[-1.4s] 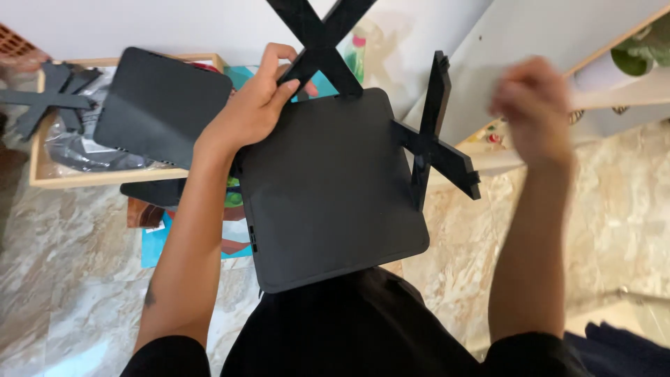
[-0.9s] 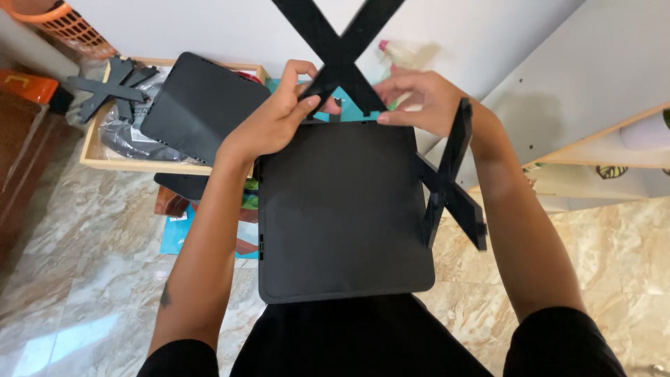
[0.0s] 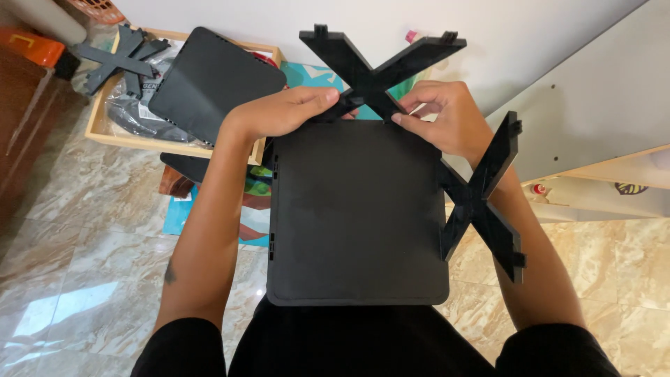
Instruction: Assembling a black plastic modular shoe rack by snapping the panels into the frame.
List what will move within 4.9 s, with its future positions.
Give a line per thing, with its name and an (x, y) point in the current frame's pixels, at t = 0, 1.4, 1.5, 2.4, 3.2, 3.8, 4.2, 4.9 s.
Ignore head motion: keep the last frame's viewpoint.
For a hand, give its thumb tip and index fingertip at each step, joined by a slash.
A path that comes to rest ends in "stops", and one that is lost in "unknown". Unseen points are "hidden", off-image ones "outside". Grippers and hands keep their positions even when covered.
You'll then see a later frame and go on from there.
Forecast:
left hand: (336, 96)/(347, 115) (335, 101)/(347, 115) (335, 100)/(344, 116) (337, 106)/(347, 116) (337, 112)/(351, 113) (338, 114)/(348, 123) (337, 108)/(348, 118) (388, 133)/(406, 99)
right hand: (398, 119)/(399, 111) (397, 118)/(395, 107) (397, 118)/(395, 106) (400, 120)/(396, 108) (401, 122)/(398, 111) (402, 123)/(405, 118) (413, 115)/(404, 116) (410, 120)/(393, 134)

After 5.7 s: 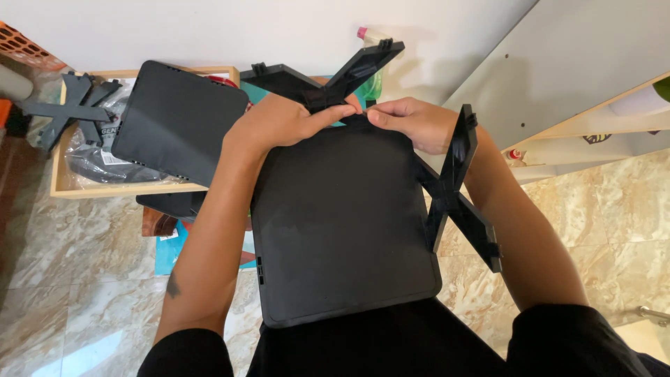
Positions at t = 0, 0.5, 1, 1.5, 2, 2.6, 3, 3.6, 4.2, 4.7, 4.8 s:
black X-shaped plastic brace: (326, 95) (326, 105) (327, 97) (328, 102) (326, 104) (327, 101) (333, 95) (332, 100) (351, 130) stops
left hand: (342, 117)/(297, 135) (348, 123)/(348, 114) (349, 116)/(352, 105) (350, 120)/(357, 111) (350, 121)/(355, 116) (342, 120)/(344, 114) (291, 119)/(296, 109) (290, 124)/(289, 118) (314, 144)/(303, 125) (323, 152)/(322, 133) (320, 152)/(320, 131)
right hand: (373, 114)/(358, 128) (375, 122)/(362, 128) (370, 127)/(365, 124) (370, 129)/(371, 129) (362, 133)/(369, 125) (364, 130)/(374, 122) (322, 127)/(309, 103) (316, 128)/(300, 116) (350, 141)/(338, 122) (343, 150)/(339, 139) (341, 148)/(337, 138)

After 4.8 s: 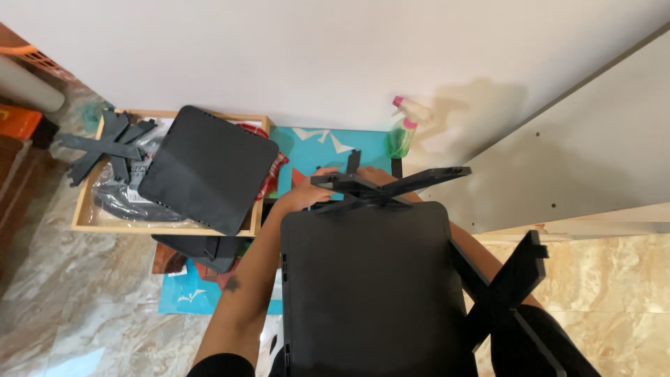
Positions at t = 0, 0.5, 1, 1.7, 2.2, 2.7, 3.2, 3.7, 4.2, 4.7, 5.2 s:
black X-shaped plastic brace: (351, 174) (341, 152) (253, 141) (203, 306) outside outside (375, 361) (347, 355) (336, 355) (325, 355) (319, 354)
left hand: (336, 192)/(339, 170) (316, 161)/(325, 134) (254, 169)/(232, 157) (184, 351)/(177, 352) outside outside (289, 241)/(299, 235) (313, 239)/(362, 256) (331, 254)/(342, 290) (314, 245)/(338, 296) (334, 257)/(343, 289)
right hand: (356, 188)/(353, 177) (365, 168)/(351, 153) (446, 154)/(435, 138) outside outside outside (355, 364)/(371, 344) (325, 336)/(345, 328) (316, 333)/(333, 330) (307, 335)/(331, 321) (303, 336)/(336, 319)

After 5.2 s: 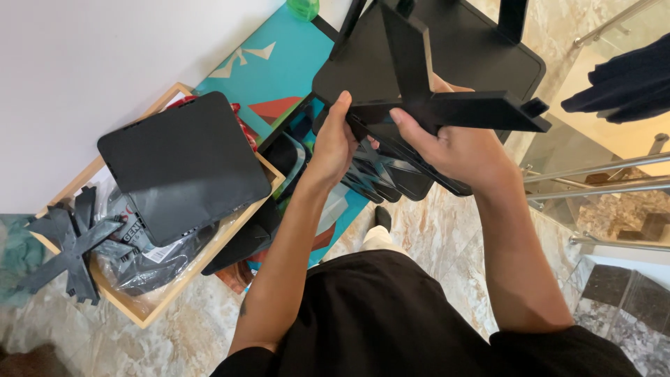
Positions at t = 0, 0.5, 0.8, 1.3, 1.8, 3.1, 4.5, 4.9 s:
black X-shaped plastic brace: (418, 109) (413, 107) (413, 109) (416, 108) (397, 100) (407, 91) (407, 93) (404, 101)
left hand: (344, 93)/(374, 107) (351, 95)/(376, 105) (352, 95)/(375, 107) (358, 90)/(377, 99) (351, 84)/(370, 92) (353, 81)/(382, 88) (381, 115)/(385, 88) (342, 106)/(322, 101)
right hand: (396, 117)/(400, 77) (398, 125)/(399, 105) (427, 160)/(426, 132) (431, 153)/(437, 134) (516, 143)/(543, 139) (443, 139)/(429, 124) (415, 145)/(436, 140) (410, 146)/(425, 127)

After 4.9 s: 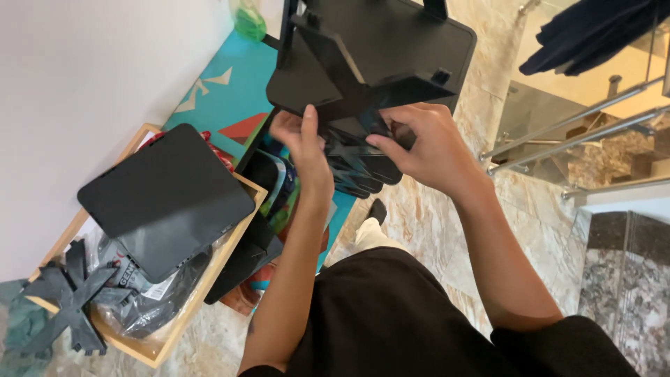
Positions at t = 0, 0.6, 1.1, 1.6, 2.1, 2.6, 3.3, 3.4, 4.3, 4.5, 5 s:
black X-shaped plastic brace: (359, 99) (367, 104) (364, 102) (408, 97) (444, 94) (407, 100) (396, 104) (399, 96) (423, 86) stops
left hand: (304, 113)/(286, 111) (299, 115)/(315, 108) (299, 107)/(324, 107) (309, 127)/(311, 129) (406, 140)/(369, 128) (390, 154)/(345, 159) (412, 136)/(342, 134) (411, 136)/(342, 132) (404, 150)/(338, 147) (443, 154)/(389, 170) outside/(397, 0)
right hand: (372, 142)/(383, 122) (375, 145)/(381, 124) (379, 147)/(388, 121) (443, 119)/(445, 100) (410, 129)/(408, 116) (355, 125)/(359, 114) (353, 125)/(357, 123) (350, 124)/(355, 123) outside (459, 4)/outside (443, 18)/(421, 28)

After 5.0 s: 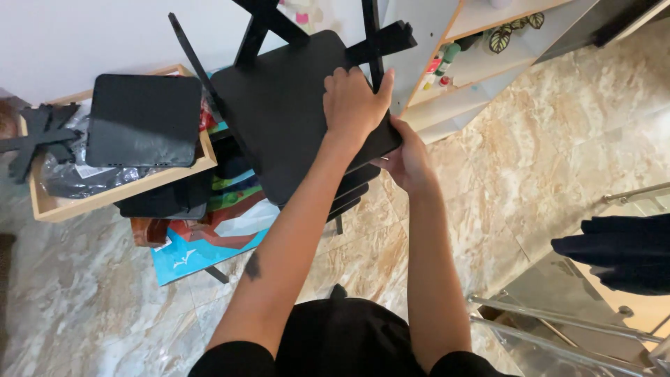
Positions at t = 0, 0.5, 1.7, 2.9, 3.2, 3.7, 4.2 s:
black X-shaped plastic brace: (264, 13) (264, 13) (264, 13) (264, 13) (280, 23) (277, 29) (272, 38)
left hand: (393, 74)/(360, 83) (398, 83)/(377, 84) (372, 136)/(358, 114) (188, 87)/(192, 84) (234, 63)/(237, 48) (256, 55)/(252, 53) (253, 54)/(245, 52)
right hand: (396, 117)/(379, 115) (396, 122)/(377, 120) (381, 93)/(395, 99) (325, 66)/(319, 51) (317, 38)/(310, 16) (312, 38)/(305, 27) (319, 42)/(316, 36)

